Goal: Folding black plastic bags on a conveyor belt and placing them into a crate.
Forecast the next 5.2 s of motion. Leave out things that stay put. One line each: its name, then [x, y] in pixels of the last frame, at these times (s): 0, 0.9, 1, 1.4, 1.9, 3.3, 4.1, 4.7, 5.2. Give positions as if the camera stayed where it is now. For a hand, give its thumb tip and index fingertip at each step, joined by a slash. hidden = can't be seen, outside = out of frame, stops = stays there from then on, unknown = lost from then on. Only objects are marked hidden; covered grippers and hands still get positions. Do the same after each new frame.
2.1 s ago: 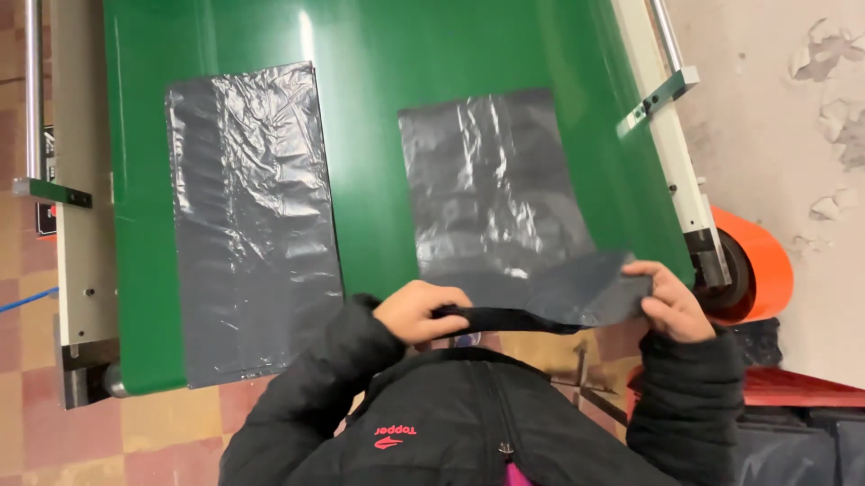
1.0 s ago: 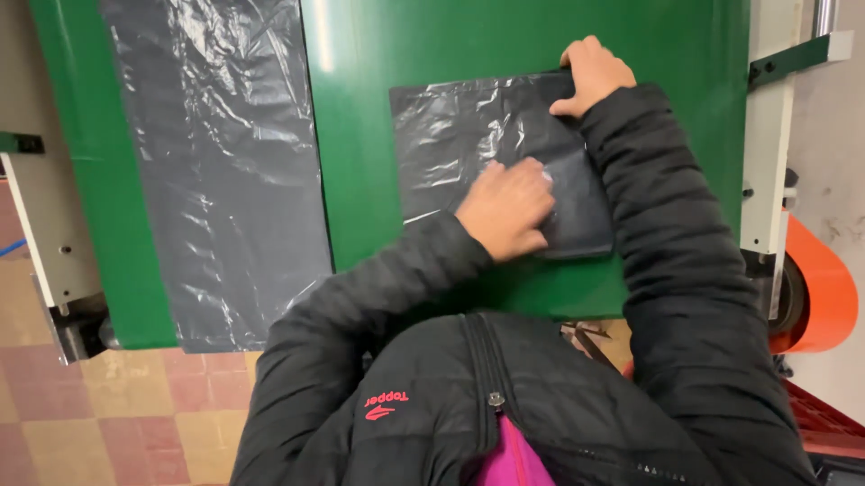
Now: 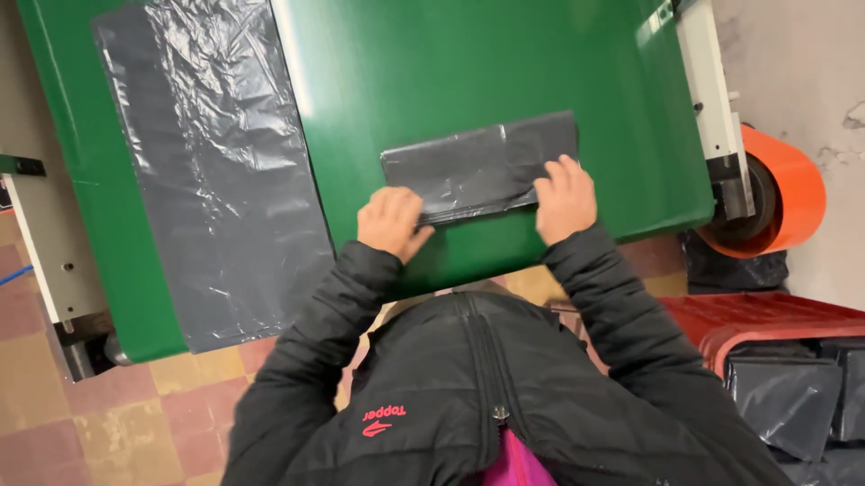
black plastic bag: [481, 167] [492, 162] [491, 164] [489, 207] stops
black plastic bag: [216, 165] [216, 165] [216, 165] [236, 187] [254, 215] [296, 205] [297, 218] [353, 222] [381, 239]
left hand: [422, 217]/[403, 185] [444, 164]/[424, 160] [407, 195]/[388, 183] [285, 356]/[259, 323] [230, 376]/[225, 366] [165, 191]/[230, 174] [221, 291]/[214, 287] [287, 237]/[277, 235] [314, 247]/[304, 239]
right hand: [535, 197]/[530, 184] [522, 188]/[524, 174] [507, 194]/[517, 174] [302, 324]/[286, 285] [322, 331]/[313, 325] [277, 194]/[268, 193] [273, 290]/[243, 273] [343, 273]/[342, 247] [384, 262]/[405, 240]

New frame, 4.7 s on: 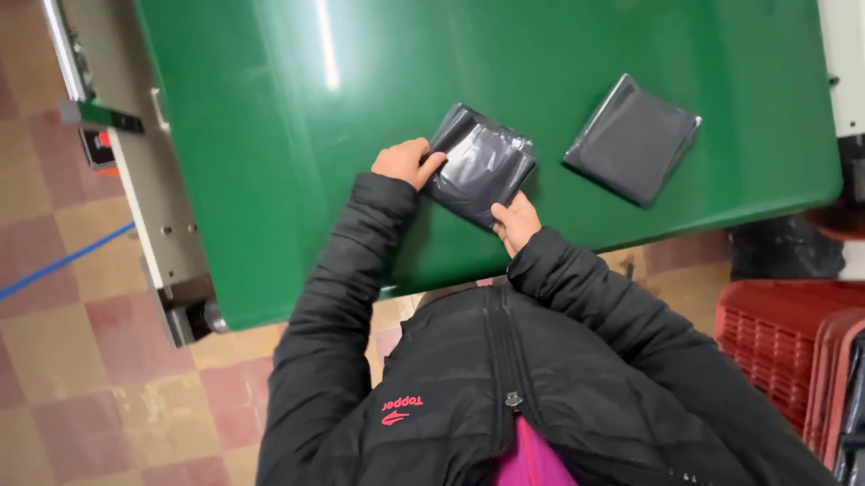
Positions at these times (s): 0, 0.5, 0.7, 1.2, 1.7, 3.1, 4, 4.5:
black plastic bag: [632, 140] [632, 140] [632, 140] [665, 146] [713, 184] outside hidden hidden
black plastic bag: [477, 165] [528, 179] [631, 153] [651, 142] [661, 171] outside hidden hidden
left hand: [444, 162]/[428, 163] [504, 160]/[497, 149] [608, 132]/[598, 124] [655, 118]/[636, 106] [723, 174]/[735, 155] [726, 297]/[746, 282] [668, 227]/[695, 182] [657, 197]/[673, 155]
right hand: [493, 204]/[490, 179] [550, 188]/[572, 166] [666, 154]/[713, 134] [693, 141]/[732, 120] [772, 199]/outside [797, 467]/[839, 455] [822, 168]/[841, 155] [782, 132]/[825, 130]

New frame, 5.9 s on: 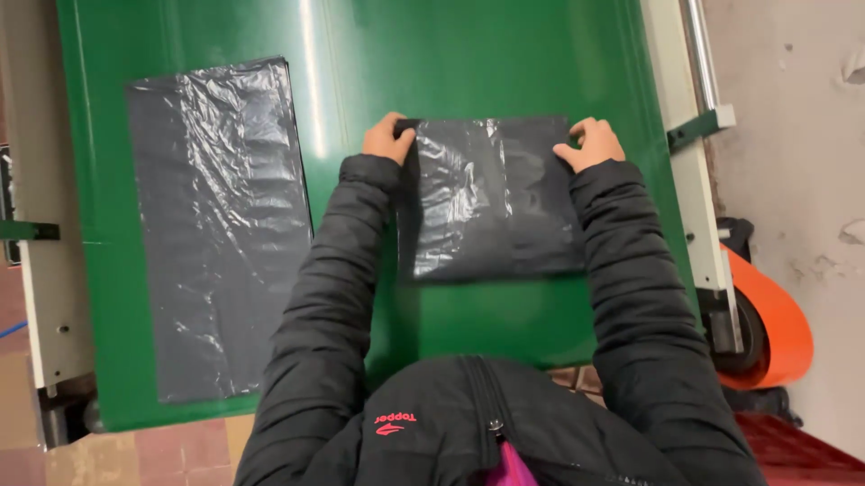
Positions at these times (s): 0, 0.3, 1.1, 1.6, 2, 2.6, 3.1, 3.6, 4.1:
black plastic bag: [489, 198] [494, 200] [490, 263] [511, 269] [527, 267] [517, 266] stops
black plastic bag: [220, 229] [220, 229] [220, 229] [220, 229] [220, 229] [174, 244] [154, 304] [205, 325] [279, 259]
left hand: [411, 126]/[404, 117] [511, 226]/[510, 187] [376, 223]/[413, 217] [468, 314]/[465, 307] [495, 253]/[479, 249] [325, 358]/[286, 314] [264, 375]/[255, 367] [197, 369]/[198, 355] [200, 195]/[197, 198]
right hand: [558, 147]/[574, 133] [548, 151]/[559, 111] [565, 296]/[558, 289] [483, 325]/[478, 295] [550, 275]/[534, 262] [389, 322]/[382, 288] [275, 398]/[251, 359] [369, 341]/[373, 333] [321, 181]/[318, 160]

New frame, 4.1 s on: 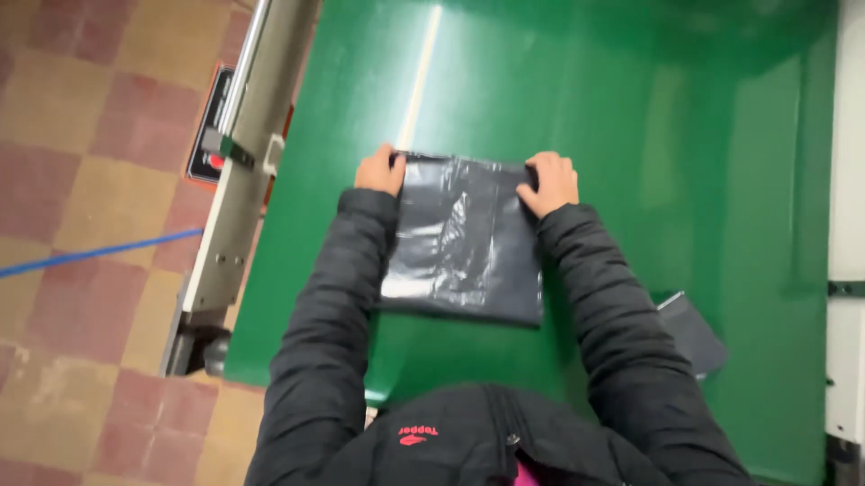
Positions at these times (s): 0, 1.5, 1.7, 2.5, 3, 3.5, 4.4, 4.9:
black plastic bag: [689, 335] [689, 335] [689, 335] [689, 335] [680, 336] outside hidden hidden
black plastic bag: [462, 239] [465, 266] [480, 281] [634, 324] [644, 310] [674, 400] hidden hidden
left hand: [402, 150]/[394, 151] [413, 324]/[412, 320] [446, 294]/[449, 304] [646, 318]/[642, 307] [679, 311]/[677, 287] [772, 478]/[810, 480] [663, 444]/[635, 433] [546, 336]/[525, 334]
right hand: [523, 180]/[531, 160] [465, 341]/[452, 316] [468, 345]/[462, 326] [670, 353]/[705, 354] [707, 341]/[742, 342] outside/[841, 477] outside [727, 426]/[749, 415]

